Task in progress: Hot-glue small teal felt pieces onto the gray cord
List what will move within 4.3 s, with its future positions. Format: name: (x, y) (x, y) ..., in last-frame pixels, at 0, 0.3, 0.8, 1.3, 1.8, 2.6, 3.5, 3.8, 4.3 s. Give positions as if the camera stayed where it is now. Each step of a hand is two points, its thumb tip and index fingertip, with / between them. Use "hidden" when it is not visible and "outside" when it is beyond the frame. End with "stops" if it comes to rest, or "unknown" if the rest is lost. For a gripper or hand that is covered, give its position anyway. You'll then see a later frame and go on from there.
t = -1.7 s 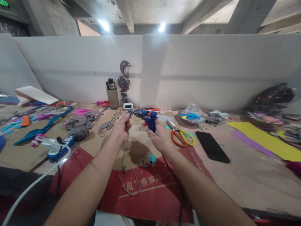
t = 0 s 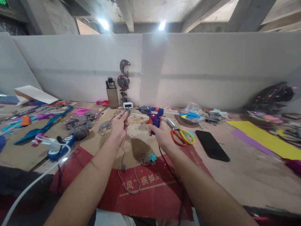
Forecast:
blue hot glue gun: (153, 116) (151, 125) hidden hidden hidden hidden hidden hidden (157, 131)
left hand: (129, 112)/(128, 113) (133, 114)/(131, 114) (141, 120)/(140, 119) (146, 122)/(145, 120) (148, 122)/(147, 122) (145, 122)/(145, 123) (146, 124)/(145, 125) (144, 124)/(143, 126) (124, 112)/(124, 112)
right hand: (150, 125)/(151, 120) (152, 130)/(157, 131) (143, 123)/(148, 120) (149, 120)/(147, 122) (150, 119)/(148, 125) (147, 121)/(145, 125) (147, 123)/(148, 126) (146, 123)/(146, 126) (138, 131)/(135, 134)

